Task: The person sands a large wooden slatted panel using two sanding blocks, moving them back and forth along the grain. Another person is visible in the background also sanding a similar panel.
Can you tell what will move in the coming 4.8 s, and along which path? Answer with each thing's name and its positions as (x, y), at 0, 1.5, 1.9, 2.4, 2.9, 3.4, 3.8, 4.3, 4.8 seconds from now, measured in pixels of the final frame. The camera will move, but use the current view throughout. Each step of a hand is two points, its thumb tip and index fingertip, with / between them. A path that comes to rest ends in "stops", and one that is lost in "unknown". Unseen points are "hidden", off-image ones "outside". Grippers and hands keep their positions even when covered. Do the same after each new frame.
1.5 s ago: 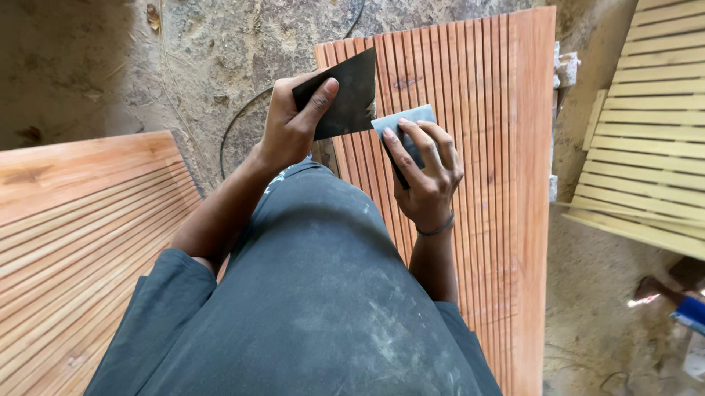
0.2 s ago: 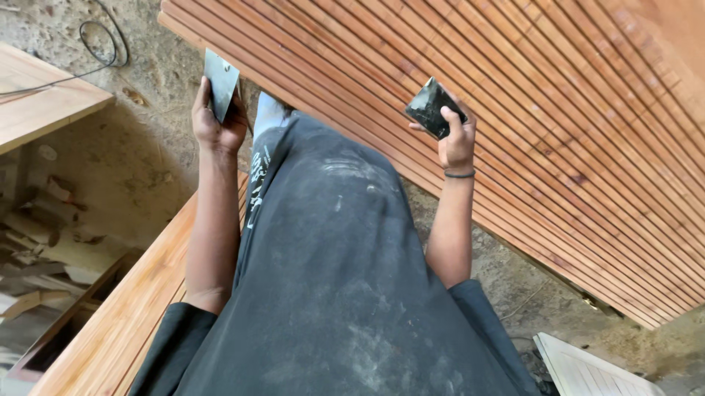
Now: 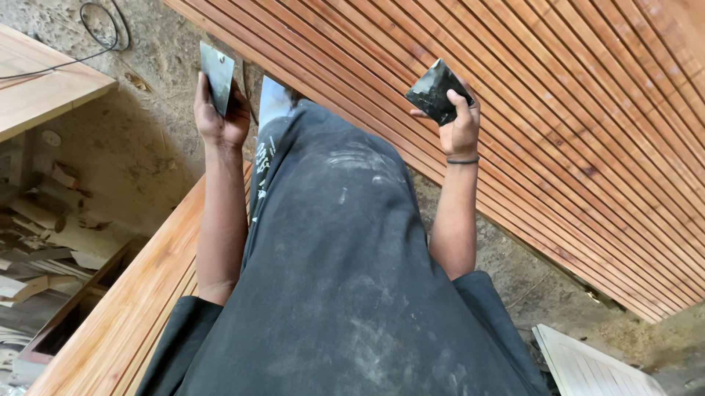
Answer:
wide tapered metal scraper blade: (218, 77) outside outside (185, 6) outside (174, 3) outside (216, 23) (233, 30)
small dark metal scraper blade: (438, 92) (366, 107) (348, 99) (335, 103) (331, 97) (317, 107) (366, 107) (435, 164) (450, 152)
left hand: (201, 75)/(214, 69) outside outside outside outside outside outside (196, 10)/(221, 0) (210, 19)/(233, 9)
right hand: (451, 93)/(441, 77) (375, 116)/(377, 99) (355, 103)/(359, 88) (344, 105)/(346, 92) (337, 102)/(340, 92) (322, 108)/(326, 96) (358, 118)/(360, 105) (432, 168)/(440, 152) (432, 161)/(447, 138)

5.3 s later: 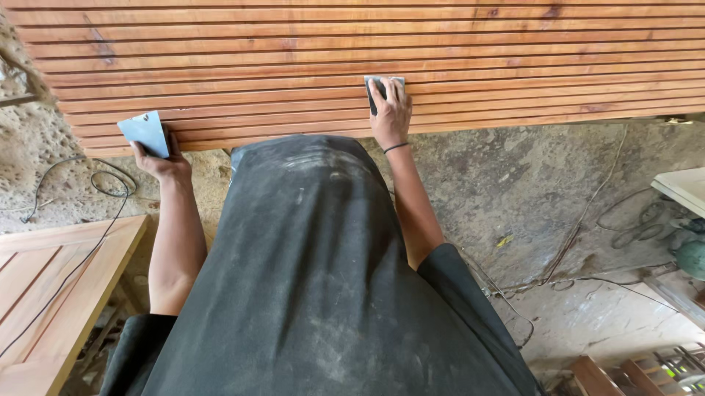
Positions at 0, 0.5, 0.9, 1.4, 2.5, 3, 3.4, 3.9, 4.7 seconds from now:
small dark metal scraper blade: (383, 92) (387, 88) (387, 78) (367, 93) (384, 77) (389, 77) (387, 72) (370, 88) (383, 65)
left hand: (124, 136)/(133, 119) (124, 138)/(137, 121) (125, 139)/(135, 123) (124, 138)/(133, 121) (125, 140)/(135, 128) (125, 147)/(133, 135) (123, 140)/(132, 125) stops
right hand: (376, 102)/(371, 76) (382, 103)/(373, 85) (391, 87)/(386, 75) (363, 95)/(359, 77) (378, 93)/(368, 68) (389, 93)/(373, 82) (393, 77)/(386, 64) (372, 84)/(359, 74) (381, 80)/(368, 56)

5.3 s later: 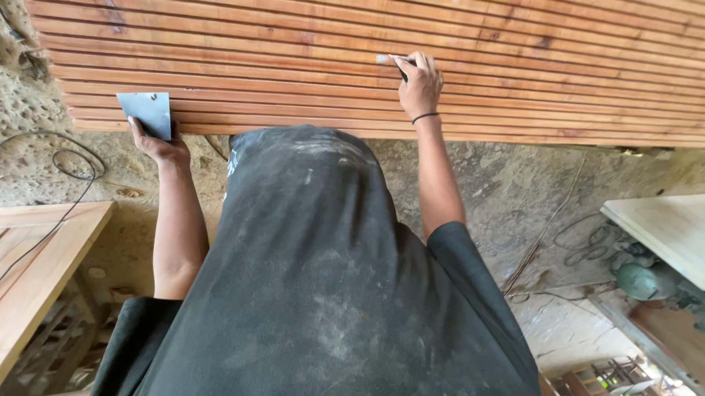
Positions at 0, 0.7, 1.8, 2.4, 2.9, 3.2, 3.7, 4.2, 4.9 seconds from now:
wide tapered metal scraper blade: (148, 113) (149, 110) (149, 110) (147, 108) (155, 108) (250, 59) (342, 32) (312, 64) (288, 53)
small dark metal scraper blade: (399, 66) (379, 71) (399, 53) (403, 49) (379, 52) (380, 49) (391, 94) (417, 93) (408, 92)
left hand: (122, 114)/(132, 101) (123, 111)/(132, 95) (124, 110)/(132, 100) (123, 113)/(133, 101) (127, 101)/(142, 85) (227, 46)/(238, 42) (317, 20)/(316, 14) (293, 37)/(310, 19) (269, 31)/(280, 40)
right hand: (406, 71)/(394, 61) (383, 73)/(374, 58) (397, 71)/(386, 44) (411, 64)/(398, 49) (384, 63)/(382, 44) (379, 53)/(373, 33) (395, 96)/(378, 70) (411, 82)/(420, 60) (400, 92)/(424, 92)

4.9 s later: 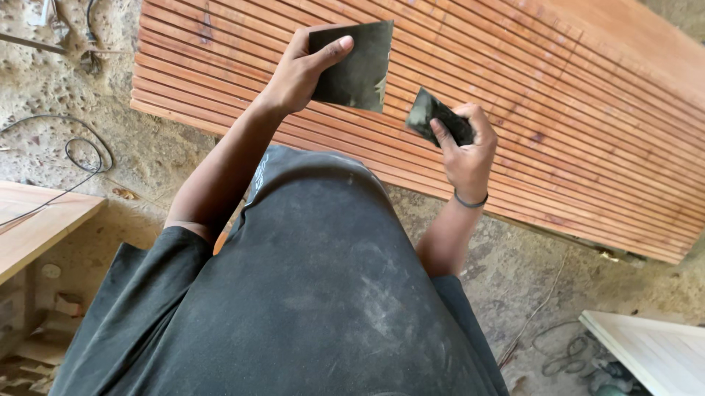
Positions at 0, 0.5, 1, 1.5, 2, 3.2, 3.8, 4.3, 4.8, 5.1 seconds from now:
wide tapered metal scraper blade: (354, 66) (366, 70) (310, 61) (273, 112) stops
small dark metal scraper blade: (438, 120) (418, 111) (415, 125) (421, 100) (421, 106) (406, 104) (426, 96) (423, 99) (430, 95) (415, 91)
left hand: (348, 44)/(348, 58) (369, 47)/(366, 43) (292, 37)/(293, 35) (261, 99)/(283, 96) (269, 97)/(291, 98) (271, 94)/(293, 97) (271, 96)/(293, 101) stops
right hand: (431, 119)/(451, 122) (407, 121)/(400, 95) (411, 120)/(404, 114) (421, 104)/(417, 94) (416, 114)/(417, 95) (405, 102)/(407, 95) (426, 99)/(423, 86) (420, 108)/(419, 89) (435, 102)/(431, 91) (415, 97)/(414, 88)

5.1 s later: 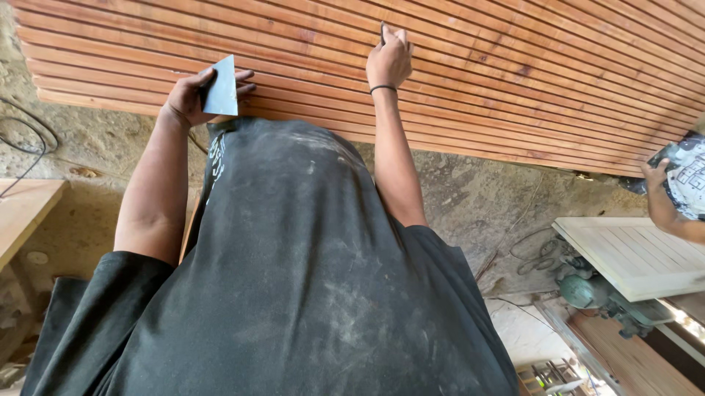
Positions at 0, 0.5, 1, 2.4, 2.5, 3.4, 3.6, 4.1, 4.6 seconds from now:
wide tapered metal scraper blade: (220, 88) (221, 91) (267, 74) (296, 59) (296, 66) (243, 2) (192, 28) (171, 73) (176, 76)
small dark metal scraper blade: (383, 35) (396, 63) (400, 73) (416, 135) (401, 126) (328, 91) (375, 45) (404, 18) (400, 26)
left hand: (211, 72)/(243, 73) (208, 71)/(242, 70) (252, 58)/(264, 57) (273, 31)/(293, 43) (281, 44)/(285, 63) outside (162, 21)/outside (141, 68)/(155, 47) (148, 67)/(161, 53)
right hand: (384, 44)/(382, 32) (395, 66)/(394, 55) (402, 73)/(396, 58) (404, 146)/(388, 120) (389, 140)/(372, 114) (324, 88)/(304, 77) (381, 53)/(374, 40) (404, 21)/(398, 11) (396, 30)/(393, 19)

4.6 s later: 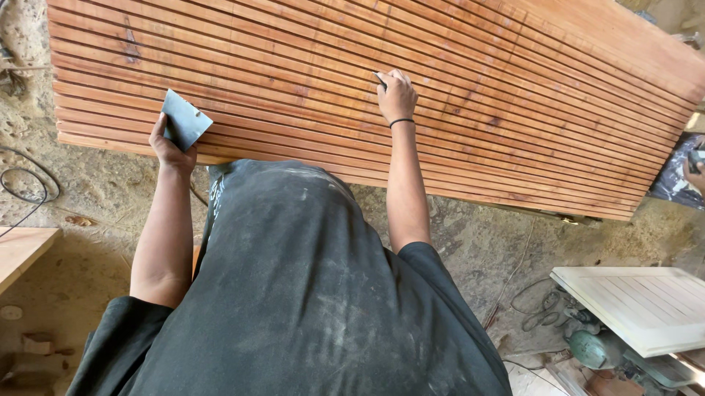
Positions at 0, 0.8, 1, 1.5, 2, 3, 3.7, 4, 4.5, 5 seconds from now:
wide tapered metal scraper blade: (184, 120) (185, 119) (189, 123) (187, 119) (187, 119) (185, 118) (186, 115) (241, 103) (296, 89) (287, 145)
small dark metal scraper blade: (383, 81) (382, 86) (384, 85) (371, 83) (385, 75) (386, 73) (371, 65) (340, 87) (350, 118) (359, 138)
left hand: (159, 112)/(172, 101) (160, 111)/(173, 102) (162, 112)/(174, 104) (161, 107)/(173, 98) (158, 105)/(171, 95) (159, 110)/(173, 101) (159, 105)/(172, 95) (220, 92)/(234, 85) (273, 68)/(283, 64) (295, 121)/(295, 115)
right hand: (380, 85)/(377, 76) (384, 91)/(378, 89) (390, 88)/(385, 80) (370, 84)/(370, 81) (384, 74)/(381, 66) (388, 79)/(383, 78) (368, 65)/(365, 59) (341, 89)/(332, 73) (353, 127)/(341, 105) (351, 112)/(370, 104)

